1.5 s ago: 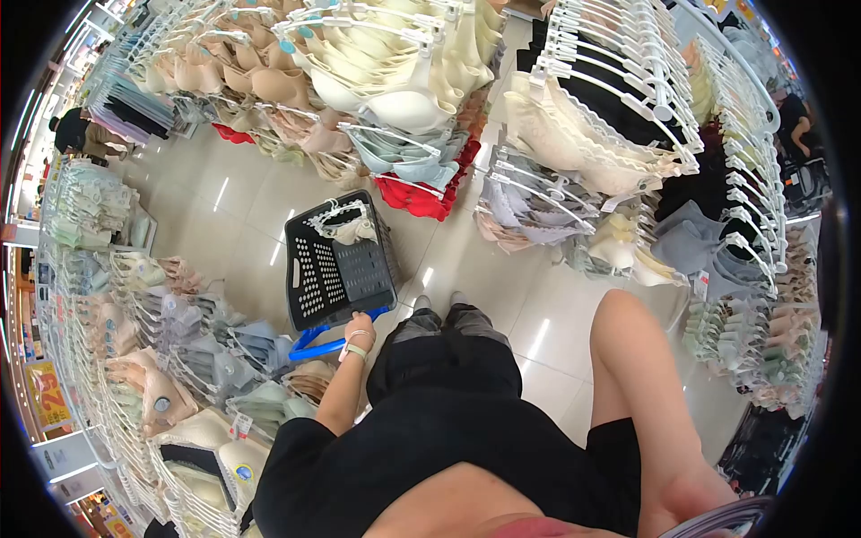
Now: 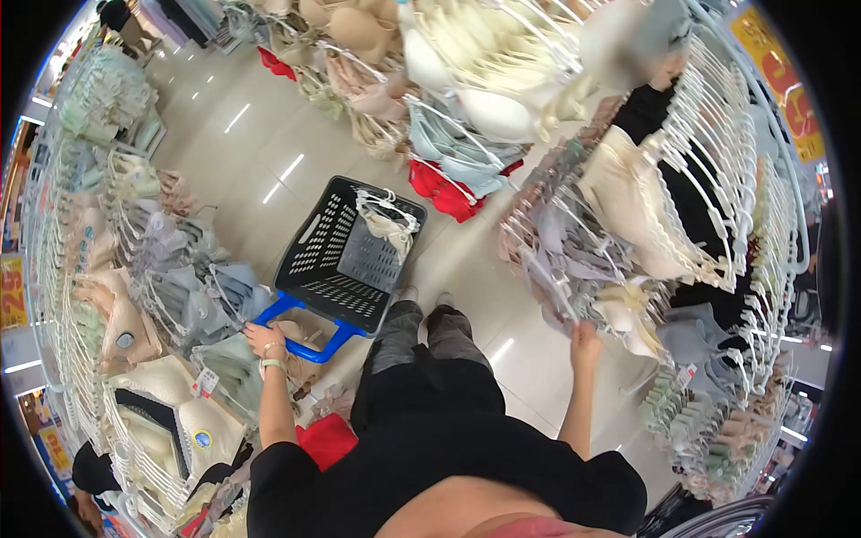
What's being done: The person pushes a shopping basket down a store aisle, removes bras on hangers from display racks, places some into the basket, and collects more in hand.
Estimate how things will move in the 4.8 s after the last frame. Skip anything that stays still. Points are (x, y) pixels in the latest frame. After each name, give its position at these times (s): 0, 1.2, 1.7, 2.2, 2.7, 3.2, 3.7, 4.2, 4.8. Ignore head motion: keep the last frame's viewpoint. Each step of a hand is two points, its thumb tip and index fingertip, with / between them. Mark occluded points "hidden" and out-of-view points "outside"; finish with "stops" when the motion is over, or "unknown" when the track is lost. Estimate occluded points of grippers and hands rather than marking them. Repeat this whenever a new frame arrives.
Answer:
black shopping basket with blue handle: (350, 258) (335, 251) (332, 247) (336, 252) (336, 252) (331, 250) (331, 241) (318, 234) (307, 245)
lavender bra on hanger: (554, 269) (343, 249) (348, 244) (379, 237) (383, 241) (373, 236) (359, 227) stops
pale blue bra on hanger: (455, 161) (455, 161) (455, 161) (455, 161) (455, 161) (455, 161) (455, 161) (457, 174) (418, 175)
left hand: (269, 324)/(247, 323) (255, 311)/(250, 314) (256, 311)/(250, 314) (257, 316)/(251, 319) (256, 318)/(250, 320) (254, 311)/(248, 315) (249, 291)/(241, 295) (238, 279)/(228, 283) (236, 278)/(227, 283)
right hand: (575, 325)/(578, 331) (360, 271)/(365, 270) (378, 234)/(380, 238) (401, 229)/(405, 233) (413, 238)/(416, 241) (390, 252)/(389, 238) (476, 156)/(490, 146) (472, 165)/(478, 171) (415, 195)/(420, 196)

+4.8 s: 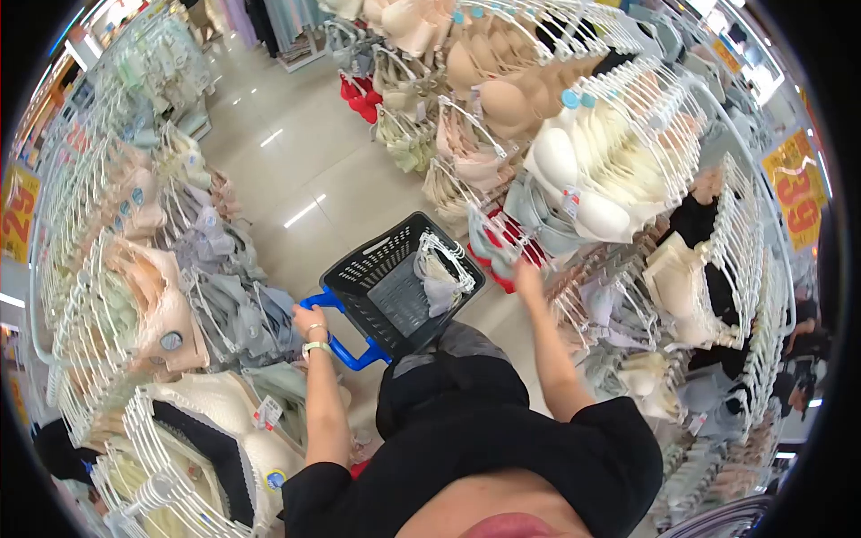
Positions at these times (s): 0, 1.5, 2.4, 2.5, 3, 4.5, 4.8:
black shopping basket with blue handle: (400, 289) (404, 266) (401, 274) (400, 274) (400, 271) stops
pale blue bra on hanger: (498, 245) (431, 252) (432, 252) (432, 250) (430, 251) (435, 250) (436, 227)
right hand: (516, 264)/(517, 265) (444, 245)/(445, 251) (455, 259)/(458, 260) (453, 257)/(455, 254) (454, 265)/(456, 266) (448, 286)/(447, 282) (452, 241)/(457, 228)

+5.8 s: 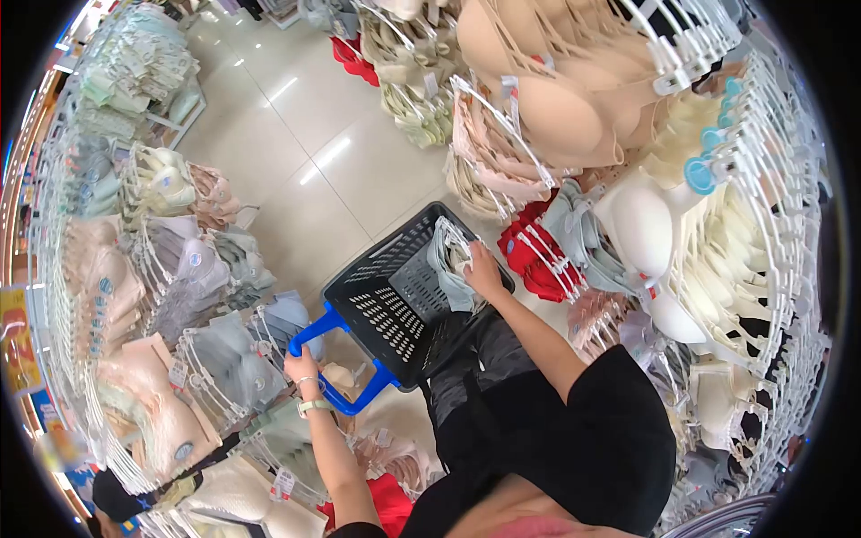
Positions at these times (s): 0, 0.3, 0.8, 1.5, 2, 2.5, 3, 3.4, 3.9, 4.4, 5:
black shopping basket with blue handle: (408, 299) (410, 298) (379, 283) (379, 271) (371, 269) stops
pale blue bra on hanger: (451, 270) (439, 362) (439, 362) (439, 362) (439, 362) (439, 362) (439, 362) (439, 362) hidden hidden hidden
pale pink lace bra on hanger: (495, 151) (495, 151) (489, 144) (485, 198) (470, 284) (390, 335) (395, 319) (400, 289) (391, 235) (389, 231) (375, 224)
left hand: (302, 344)/(302, 353) (311, 359)/(312, 364) (297, 364)/(300, 375) (291, 345)/(296, 353) (289, 335)/(295, 343) (324, 333)/(356, 311) (321, 343)/(355, 319) (375, 298)/(377, 297) (378, 259)/(372, 256) (364, 255)/(357, 252) (355, 250)/(348, 243)
right hand: (467, 266)/(472, 243) (541, 205)/(563, 184) (539, 185)/(550, 174) (522, 188)/(523, 188) (515, 282)/(523, 282) (517, 290)/(504, 303) (490, 262)/(481, 272) (438, 249)/(440, 256) (424, 200)/(430, 205) (420, 203)/(424, 212) (422, 210)/(425, 220)

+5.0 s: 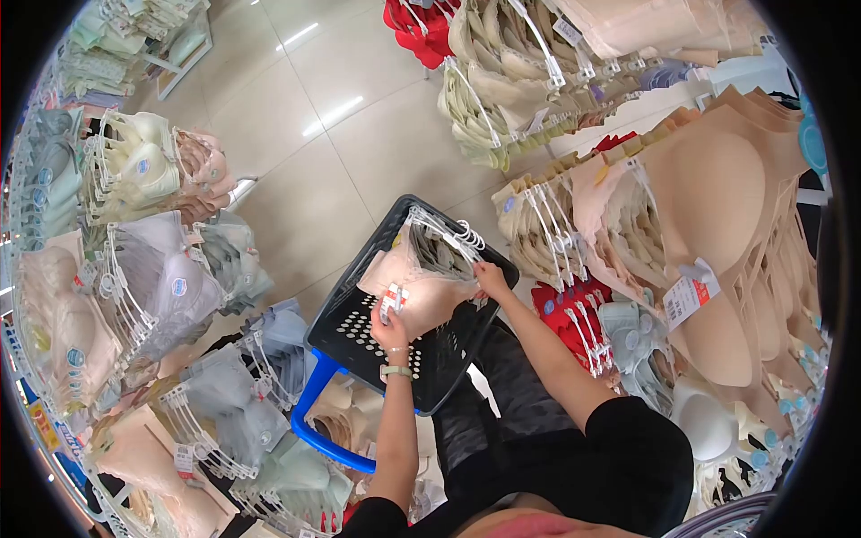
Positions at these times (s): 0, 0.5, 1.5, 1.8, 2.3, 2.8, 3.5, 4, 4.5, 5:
black shopping basket with blue handle: (404, 312) (406, 311) (405, 318) (397, 331) (380, 301) (378, 272) (310, 214) (335, 186) (323, 251) (349, 335)
pale pink lace bra on hanger: (421, 286) (438, 272) (369, 213) stops
left hand: (390, 309)/(381, 299) (411, 340)/(408, 335) (385, 361)/(376, 358) (281, 407)/(262, 407) (261, 372)/(245, 377) (278, 361)/(262, 367) (225, 288)/(214, 298) (251, 257)/(249, 264) (220, 324)/(214, 330) (726, 434)/(746, 384)
right hand: (473, 263)/(473, 274) (472, 278)/(477, 280) (548, 279)/(550, 281) (561, 286)/(562, 283) (552, 318)/(549, 321) (573, 119)/(581, 107) (536, 270)/(552, 266) (488, 348)/(497, 348) (520, 376)/(517, 378) (579, 388)/(581, 377)

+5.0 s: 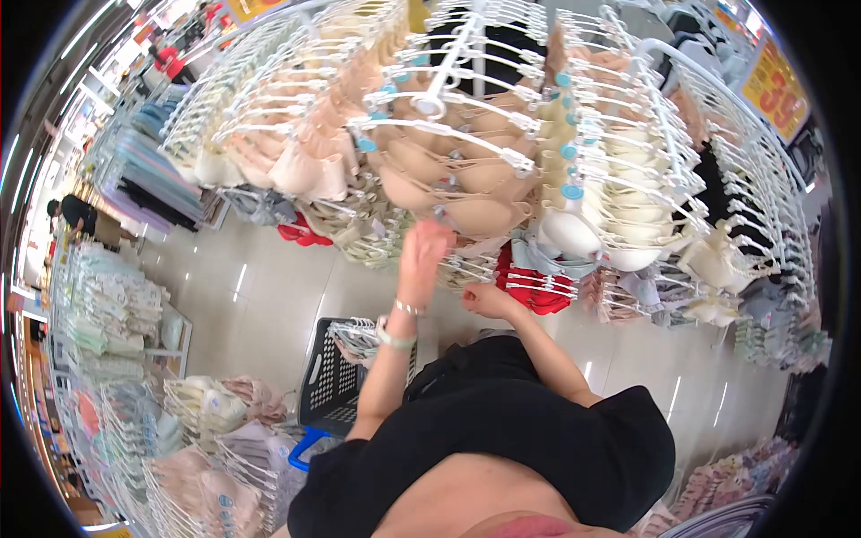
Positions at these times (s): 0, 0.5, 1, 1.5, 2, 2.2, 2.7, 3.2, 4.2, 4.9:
tan seamless bra on hanger: (447, 199) (449, 188) (491, 319) (481, 339) (482, 377) (506, 399) (544, 397) (472, 442) (629, 395) (683, 336)
ivory seamless bra on hanger: (595, 242) (595, 242) (595, 242) (597, 240) (618, 249) (601, 280) (549, 358) (468, 424) (645, 379) (711, 320)
left hand: (439, 243)/(433, 223) (452, 127)/(459, 145) (564, 329)/(567, 338) (579, 347)/(587, 341) (558, 406)/(563, 392) (574, 423)/(582, 413) (619, 432)/(630, 418) (560, 454)/(566, 440) (657, 370)/(659, 378) (687, 320)/(702, 319)
right hand: (464, 304)/(467, 300) (553, 315)/(550, 317) (714, 231)/(724, 225) (678, 234)/(680, 235) (717, 250)/(709, 251) (688, 302)/(680, 305) (640, 443)/(618, 433) (574, 490)/(566, 471) (720, 406)/(723, 401) (771, 293)/(777, 282)

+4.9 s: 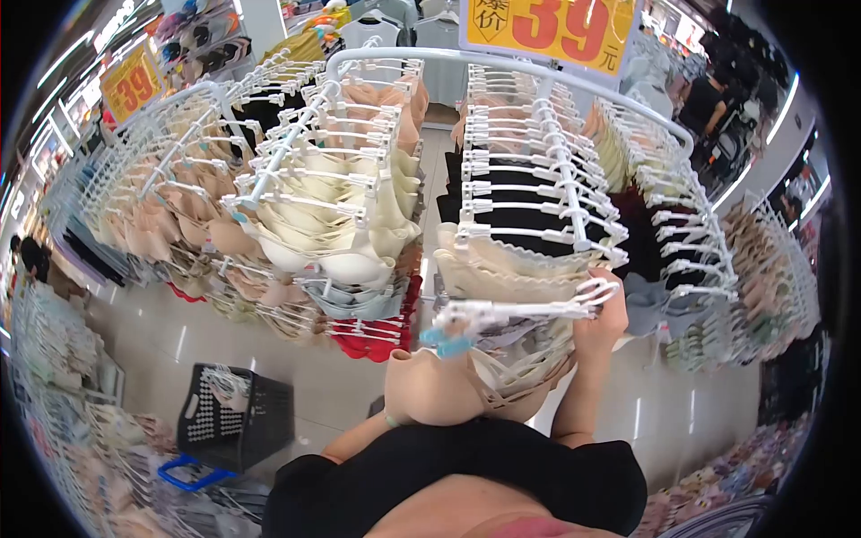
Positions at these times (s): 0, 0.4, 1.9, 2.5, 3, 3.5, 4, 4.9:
tan seamless bra on hanger: (464, 377) (477, 358) (535, 400) (465, 412) (436, 400) (396, 392) (285, 383) (182, 386)
ivory seamless bra on hanger: (509, 352) (521, 322) (532, 390) (464, 402) (434, 391) (394, 383) (280, 372) (181, 377)
cream scalloped bra on hanger: (518, 280) (514, 285) (496, 368) (456, 391) (433, 378) (400, 370) (303, 360) (209, 369)
lavender bra on hanger: (483, 323) (483, 323) (483, 323) (483, 323) (480, 323) (473, 338) (352, 311) (184, 326)
left hand: (408, 355)/(445, 352) (425, 346)/(462, 340) (524, 400)/(534, 384) (467, 408)/(465, 399) (438, 411)/(434, 406) (402, 402)/(406, 388) (284, 395)/(282, 388) (186, 395)/(181, 388)
right hand: (589, 296)/(595, 276) (583, 265)/(586, 238) (566, 396)/(569, 389) (482, 407)/(483, 395) (507, 328)/(508, 318) (486, 373)/(498, 375) (344, 333)/(355, 335) (170, 312)/(177, 310)

